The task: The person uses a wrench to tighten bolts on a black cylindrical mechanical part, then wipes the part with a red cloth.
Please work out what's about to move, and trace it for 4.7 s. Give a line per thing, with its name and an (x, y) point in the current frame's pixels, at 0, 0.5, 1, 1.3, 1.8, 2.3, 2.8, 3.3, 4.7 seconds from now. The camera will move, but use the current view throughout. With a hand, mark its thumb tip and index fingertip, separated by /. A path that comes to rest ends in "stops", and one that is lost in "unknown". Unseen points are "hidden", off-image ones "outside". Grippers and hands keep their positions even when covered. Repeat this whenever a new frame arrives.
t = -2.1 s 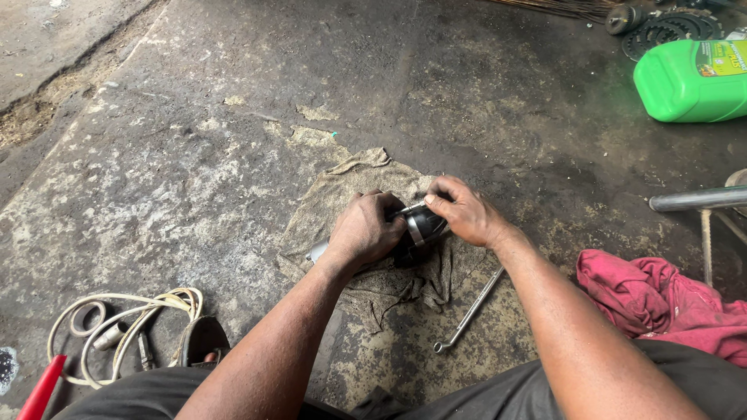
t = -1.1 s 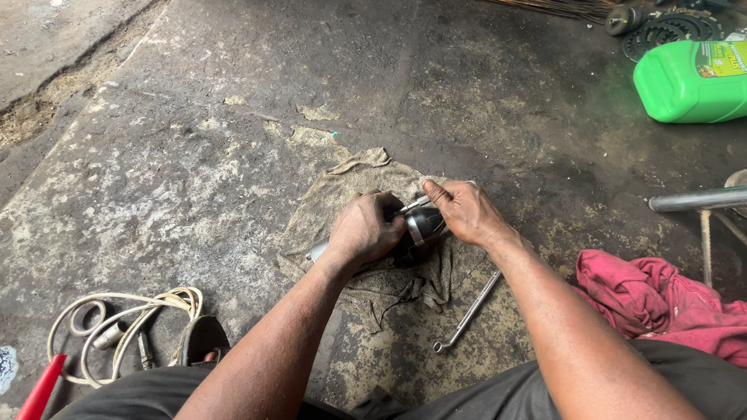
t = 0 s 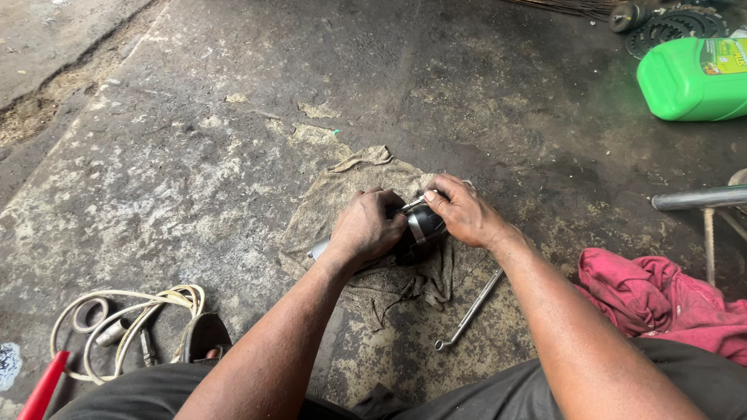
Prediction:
black cylindrical starter motor: (399, 234) (398, 235) (400, 235) (401, 236) (402, 236) (402, 234) (402, 235) (400, 240) (412, 214)
slim metal socket extension: (416, 202) (413, 204) (416, 208) (416, 208) (415, 206) (417, 206) (415, 207) (415, 213) (487, 144)
left hand: (399, 218)/(400, 209) (399, 220)/(399, 209) (400, 224)/(399, 214) (398, 221)/(398, 210) (403, 221)/(398, 210) (402, 222)/(399, 211) (401, 220)/(398, 210) (424, 236)/(393, 190) (363, 191)/(377, 198)
right hand: (426, 190)/(430, 205) (429, 188)/(439, 200) (427, 191)/(449, 217) (426, 195)/(430, 203) (425, 193)/(433, 208) (431, 187)/(436, 192) (428, 194)/(429, 204) (429, 196)/(440, 215) (515, 151)/(488, 171)

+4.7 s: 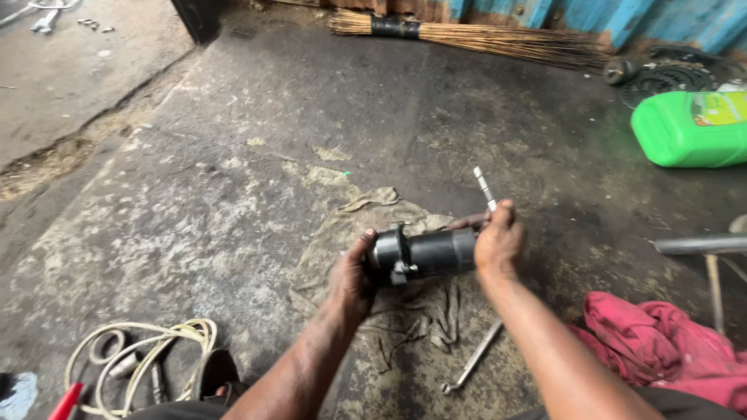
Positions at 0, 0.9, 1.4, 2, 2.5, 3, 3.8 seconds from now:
black cylindrical starter motor: (416, 255) (428, 229) (410, 261) (409, 247) stops
slim metal socket extension: (486, 190) (514, 125) (474, 199) (449, 214) (430, 227) (433, 228) (439, 224)
left hand: (369, 233)/(381, 238) (383, 212)/(382, 218) (384, 241)/(352, 250) (406, 264)/(403, 230) (416, 246)/(410, 227) (419, 242)/(413, 226) (422, 230)/(413, 224)
right hand: (512, 198)/(488, 216) (546, 155)/(507, 183) (497, 208)/(476, 224) (460, 224)/(458, 230) (449, 225)/(446, 226) (453, 226)/(452, 226) (449, 231)/(456, 213)

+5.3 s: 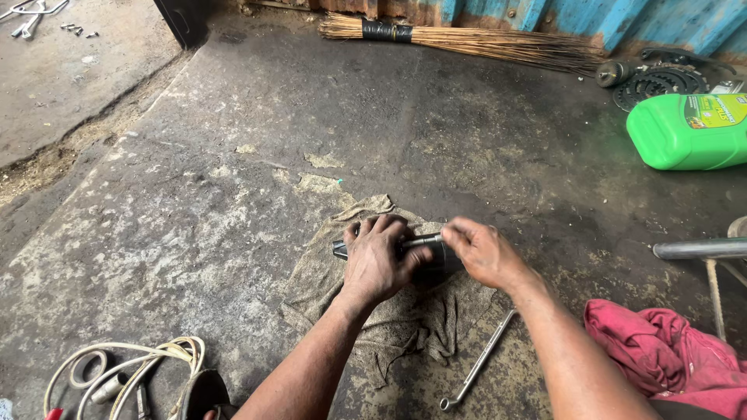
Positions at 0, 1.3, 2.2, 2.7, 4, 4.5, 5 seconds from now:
black cylindrical starter motor: (411, 257) (408, 258) (409, 259) (407, 262) (406, 283) stops
left hand: (422, 248)/(411, 232) (420, 258)/(410, 245) (415, 252)/(407, 240) (418, 247)/(400, 233) (418, 257)/(411, 250) (420, 245)/(408, 250) (420, 242)/(407, 245)
right hand: (446, 232)/(444, 243) (445, 229)/(452, 260) (441, 258)/(441, 244) (440, 243)/(443, 259) (442, 236)/(444, 244) (441, 242)/(442, 242) (438, 247)/(439, 246)

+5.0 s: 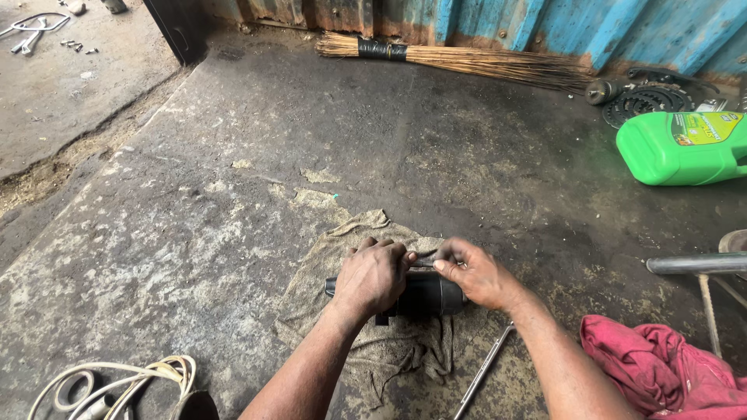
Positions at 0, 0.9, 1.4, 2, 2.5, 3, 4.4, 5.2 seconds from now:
long offset ring wrench: (482, 372) (482, 372) (482, 372) (482, 372) (482, 372) (482, 372) (482, 372) (508, 371)
left hand: (416, 258)/(403, 261) (419, 261)/(402, 263) (418, 275)/(401, 262) (409, 267)/(401, 257) (411, 263)/(401, 260) (412, 264)/(404, 262) (419, 266)/(407, 265) (413, 264)/(407, 258)
right hand: (433, 263)/(434, 261) (437, 264)/(440, 261) (439, 255)/(443, 272) (438, 260)/(440, 254) (435, 262)/(438, 263) (436, 263)/(437, 266) (434, 257)/(434, 263) (489, 323)/(504, 341)

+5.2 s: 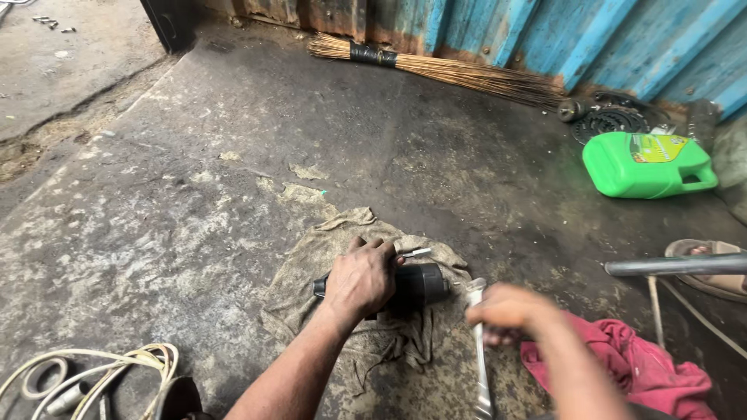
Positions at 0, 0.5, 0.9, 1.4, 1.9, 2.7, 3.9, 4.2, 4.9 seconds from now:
long offset ring wrench: (480, 354) (515, 258) (488, 256) (466, 283) (450, 293) (450, 289) (484, 323) (476, 327) (457, 327)
small metal spanner: hidden hidden hidden hidden (486, 292) (482, 277) (487, 259) (480, 271) (469, 274)
left hand: (397, 255)/(391, 251) (398, 256)/(386, 256) (397, 257)/(386, 261) (397, 257)/(386, 262) (386, 250)/(379, 262) (396, 264)/(385, 270) (395, 274)/(393, 268) (391, 275)/(392, 268) (393, 265)/(388, 265)
right hand: (464, 315)/(476, 331) (520, 239)/(513, 230) (495, 243)/(485, 247) (468, 290)/(465, 290) (447, 326)/(447, 312) (440, 318)/(435, 294) (461, 289)/(455, 274) (456, 308)/(448, 289) (443, 311)/(433, 290)

